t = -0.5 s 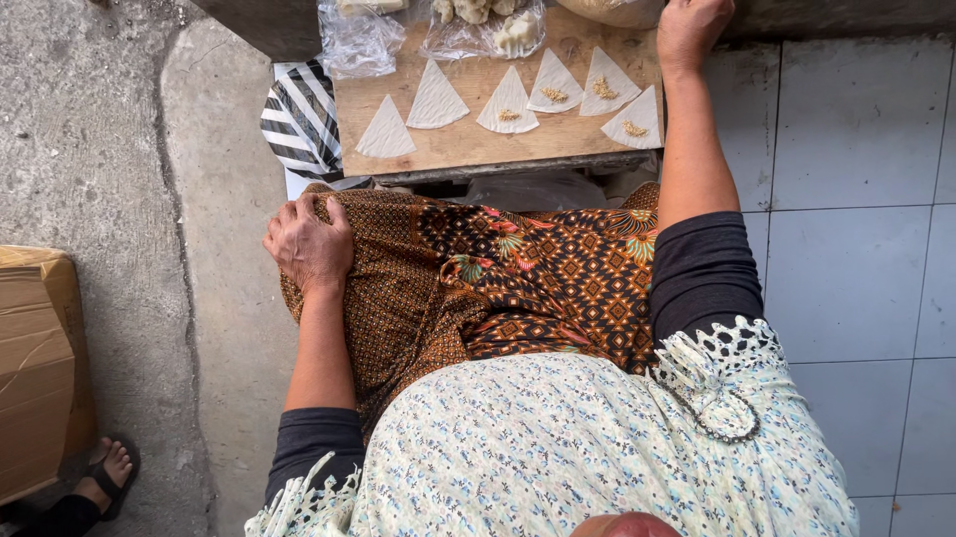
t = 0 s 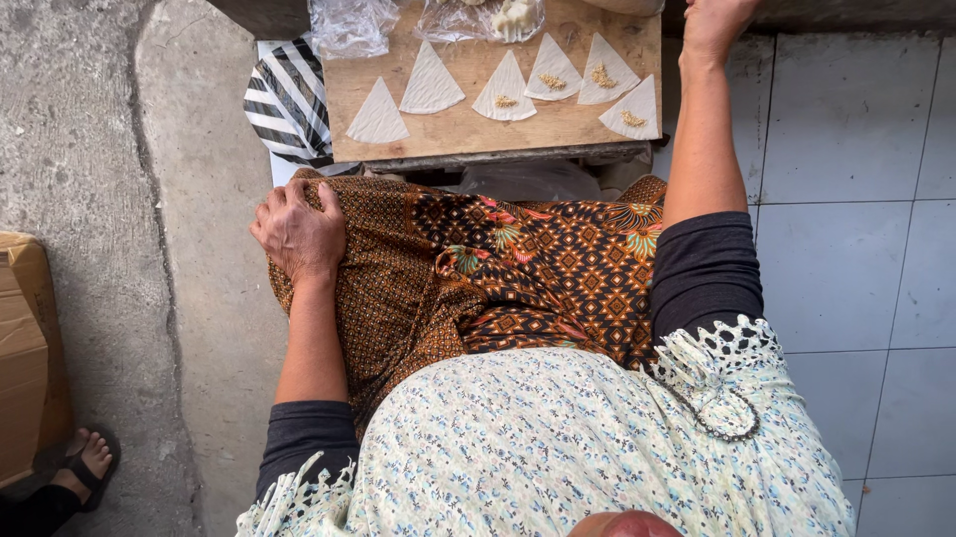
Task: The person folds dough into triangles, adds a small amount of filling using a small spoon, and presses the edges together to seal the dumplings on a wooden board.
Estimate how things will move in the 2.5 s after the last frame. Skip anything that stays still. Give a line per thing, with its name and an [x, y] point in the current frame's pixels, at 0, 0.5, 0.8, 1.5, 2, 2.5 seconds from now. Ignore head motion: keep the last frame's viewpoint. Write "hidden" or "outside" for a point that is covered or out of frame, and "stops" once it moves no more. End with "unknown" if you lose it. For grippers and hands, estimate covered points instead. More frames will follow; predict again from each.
small light blue plastic spoon: hidden hidden [481, 81] [489, 78] [419, 110] [401, 120]

